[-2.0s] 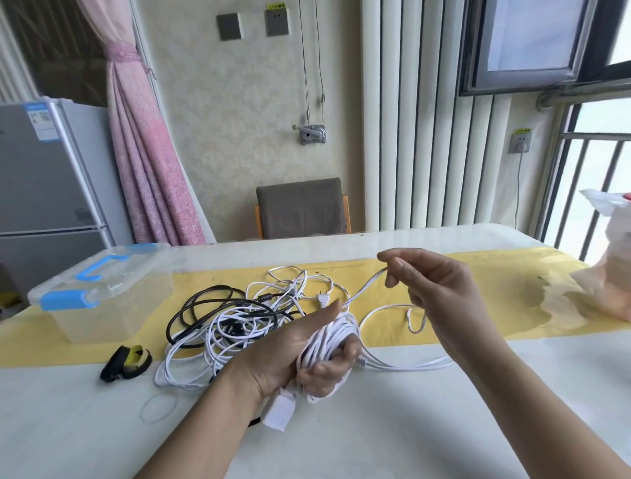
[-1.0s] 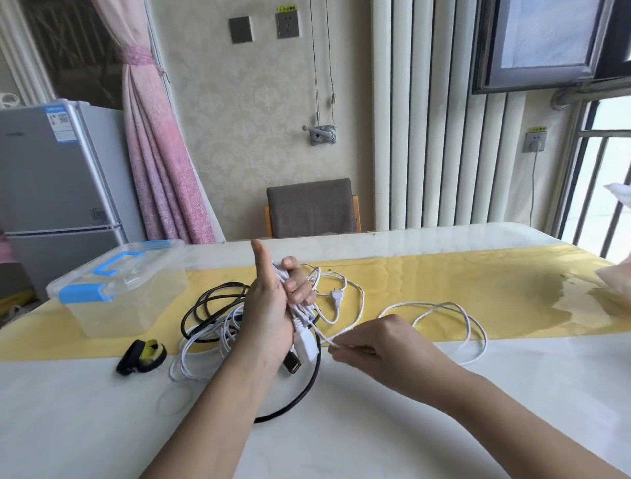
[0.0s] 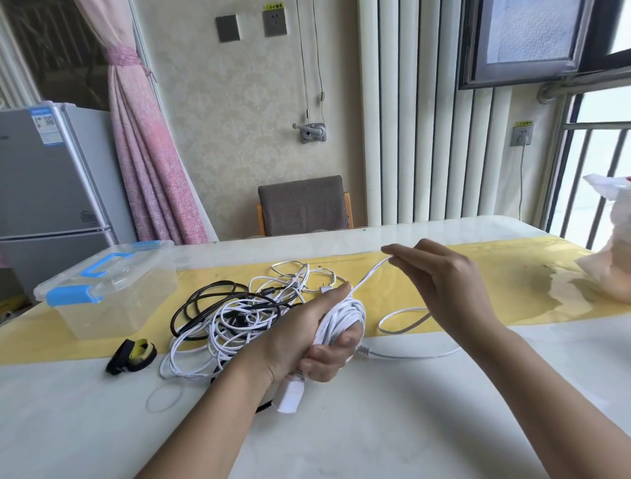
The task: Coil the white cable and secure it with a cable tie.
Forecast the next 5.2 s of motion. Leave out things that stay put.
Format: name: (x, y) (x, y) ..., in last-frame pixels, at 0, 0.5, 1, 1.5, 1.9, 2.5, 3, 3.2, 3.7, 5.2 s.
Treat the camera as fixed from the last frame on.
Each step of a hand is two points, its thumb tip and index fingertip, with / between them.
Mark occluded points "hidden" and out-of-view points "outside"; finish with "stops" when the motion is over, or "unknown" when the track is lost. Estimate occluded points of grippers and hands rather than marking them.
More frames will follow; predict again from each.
white extension cable (coil): (338, 328) (301, 295) (275, 297) (287, 270) (309, 306) (328, 331) (296, 301) (287, 299) (306, 286) (277, 295)
left hand: (358, 285)/(348, 339) (285, 255)/(294, 271) (221, 246)/(258, 264) (321, 262)/(311, 298) (325, 276)/(324, 330) (343, 277)/(339, 327) (273, 245)/(289, 266) (253, 242)/(279, 266) (329, 272)/(328, 313) (250, 240)/(278, 277)
right hand: (395, 260)/(382, 251) (354, 303)/(343, 300) (329, 337)/(316, 336) (316, 337)/(306, 348) (340, 299)/(340, 324) (375, 265)/(379, 289) (323, 323)/(337, 351) (314, 345)/(340, 362) (342, 328)/(338, 328) (311, 347)/(347, 357)

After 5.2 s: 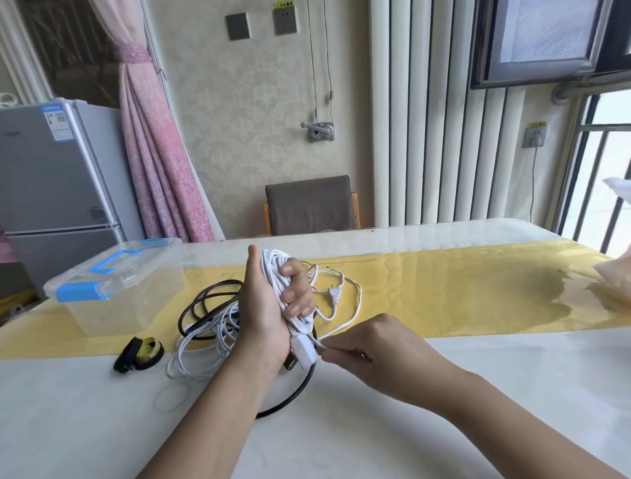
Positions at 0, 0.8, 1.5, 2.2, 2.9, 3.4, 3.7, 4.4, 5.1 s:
white extension cable (coil): (288, 296) (321, 356) (383, 327) (362, 331) (276, 259) (103, 293) (103, 301) (120, 290) (144, 291)
black velcro cable tie: (127, 355) (127, 355) (127, 355) (127, 355) (127, 355) (127, 355) (125, 356) (127, 312) (168, 283)
left hand: (260, 240)/(289, 278) (369, 296)/(366, 370) (401, 306)/(393, 331) (375, 297)/(360, 330) (266, 238)/(274, 262) (95, 269)/(109, 293) (82, 271)/(106, 302) (96, 261)/(116, 295) (118, 258)/(146, 283)
right hand: (322, 350)/(359, 361) (334, 334)/(340, 327) (382, 259)/(377, 279) (367, 262)/(350, 318) (286, 207)/(277, 226) (155, 327)/(132, 328) (150, 361)/(138, 356) (129, 308)/(139, 315) (166, 275)/(155, 283)

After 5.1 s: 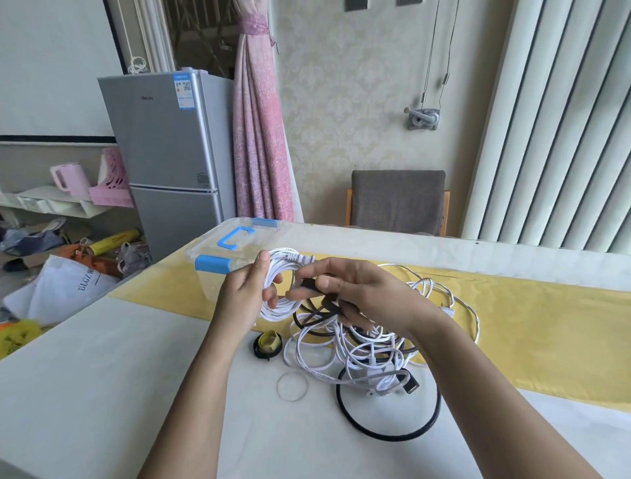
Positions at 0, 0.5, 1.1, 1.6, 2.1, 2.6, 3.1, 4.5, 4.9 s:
white extension cable (coil): (281, 283) (294, 290) (311, 303) (317, 302) (328, 307) (315, 294) (335, 315) (353, 320) (362, 321)
black velcro cable tie: (314, 285) (334, 298) (330, 286) (324, 293) (333, 298) (325, 279) (340, 282) (351, 267) (345, 260)
left hand: (265, 248)/(281, 275) (278, 254)/(291, 265) (300, 268)/(298, 302) (306, 265)/(311, 279) (323, 269)/(322, 268) (302, 262)/(300, 273) (326, 280)/(330, 285) (367, 297)/(346, 293) (382, 314)/(360, 290)
right hand: (317, 280)/(302, 283) (331, 299)/(317, 302) (317, 301)/(316, 303) (322, 292)/(335, 294) (344, 292)/(345, 268) (333, 280)/(339, 265) (341, 270)/(342, 270) (336, 255)/(345, 261) (343, 272)/(342, 279)

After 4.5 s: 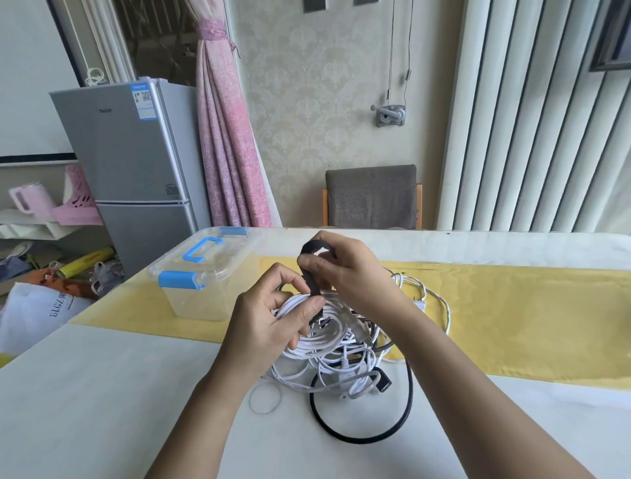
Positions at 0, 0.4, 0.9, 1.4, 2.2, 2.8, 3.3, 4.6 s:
white extension cable (coil): (314, 326) (323, 326) (330, 326) (293, 318) (307, 329) (314, 335) (305, 344) (301, 326)
black velcro cable tie: (311, 272) (305, 265) (318, 270) (281, 281) (302, 301) (310, 323) (299, 326) (298, 289)
left hand: (326, 302)/(306, 299) (343, 317)/(320, 294) (347, 313)/(326, 290) (286, 278)/(285, 302) (297, 282)/(302, 292) (305, 283)/(305, 296) (305, 296)/(290, 303) (291, 295)/(283, 304)
right hand: (296, 260)/(305, 266) (306, 277)/(304, 285) (304, 273)/(306, 275) (298, 287)/(294, 286) (312, 302)/(297, 279) (310, 320)/(295, 318) (301, 328)/(293, 326) (289, 286)/(299, 279)

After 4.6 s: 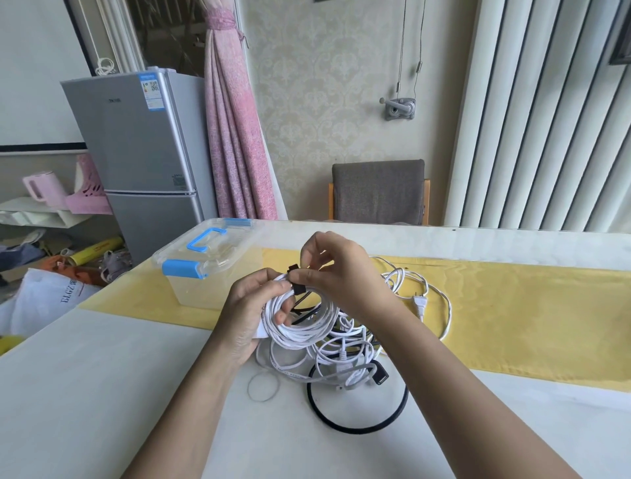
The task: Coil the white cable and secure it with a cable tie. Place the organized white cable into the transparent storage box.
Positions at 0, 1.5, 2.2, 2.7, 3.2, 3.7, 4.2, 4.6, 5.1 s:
white extension cable (coil): (299, 316) (341, 294) hidden hidden hidden hidden hidden hidden hidden
black velcro cable tie: (297, 279) (340, 280) (490, 330) outside outside outside outside outside (425, 308)
transparent storage box with blue latches: (209, 276) (221, 271) (409, 321) (492, 460) (479, 437) (488, 441) (476, 427) stops
transparent lid with blue handle: (207, 242) (211, 239) (401, 258) (509, 418) (495, 395) (510, 398) (531, 399) (335, 220) (194, 290)
left hand: (290, 285)/(282, 293) (208, 272)/(215, 251) (314, 383)/(325, 365) outside (406, 382)/(394, 362) outside/(475, 420) (513, 468)/(490, 429) (292, 222)/(299, 241) (143, 278)/(145, 294)
right hand: (288, 276)/(298, 270) (319, 264)/(312, 286) (523, 252)/(500, 286) (582, 387)/(617, 409) (592, 379)/(615, 426) (620, 371)/(603, 433) outside (600, 304)/outside (384, 302)/(405, 308)

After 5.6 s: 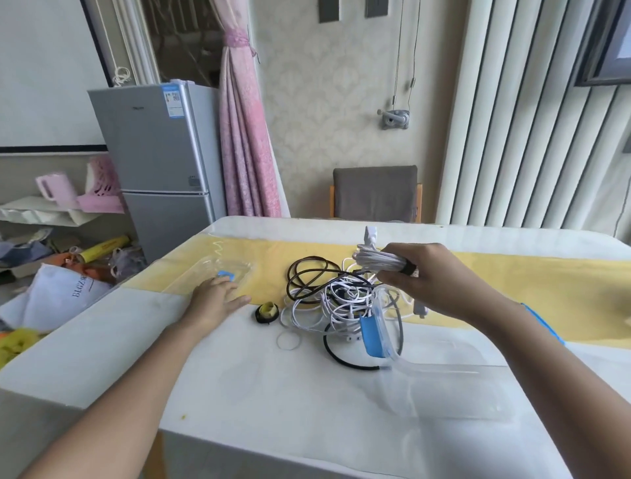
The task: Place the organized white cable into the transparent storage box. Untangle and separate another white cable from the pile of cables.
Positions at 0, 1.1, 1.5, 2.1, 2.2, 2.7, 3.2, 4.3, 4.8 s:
white extension cable (coil): (383, 260) (533, 324) (540, 249) (488, 251) (498, 248) stops
black velcro cable tie: (407, 268) hidden hidden hidden hidden (508, 249) (508, 249) (508, 249) hidden
transparent storage box with blue latches: (449, 360) (482, 297) (512, 243) (495, 247) stops
tangled pile of black and white cables: (333, 298) (344, 298) (346, 295) (349, 294) (349, 294) (340, 291) (347, 278) (352, 290) (363, 280)
thin white cable with plug: (380, 291) (380, 291) (380, 291) (380, 291) (380, 291) (417, 259) (459, 254) (452, 258) (486, 259)
left hand: (250, 299)/(239, 290) (373, 272)/(378, 268) (376, 284)/(373, 273) (355, 272)/(360, 268) (361, 273)/(363, 271) (384, 329)/(384, 285) (329, 284)/(341, 254) (375, 304)/(356, 332) (349, 294)/(332, 255)
right hand: (381, 272)/(390, 276) (483, 327)/(505, 342) (498, 255)/(501, 261) (497, 248)/(479, 252) (486, 240)/(463, 234) (399, 317)/(402, 307) (465, 236)/(453, 248) (398, 259)/(378, 265) (501, 222)/(498, 245)

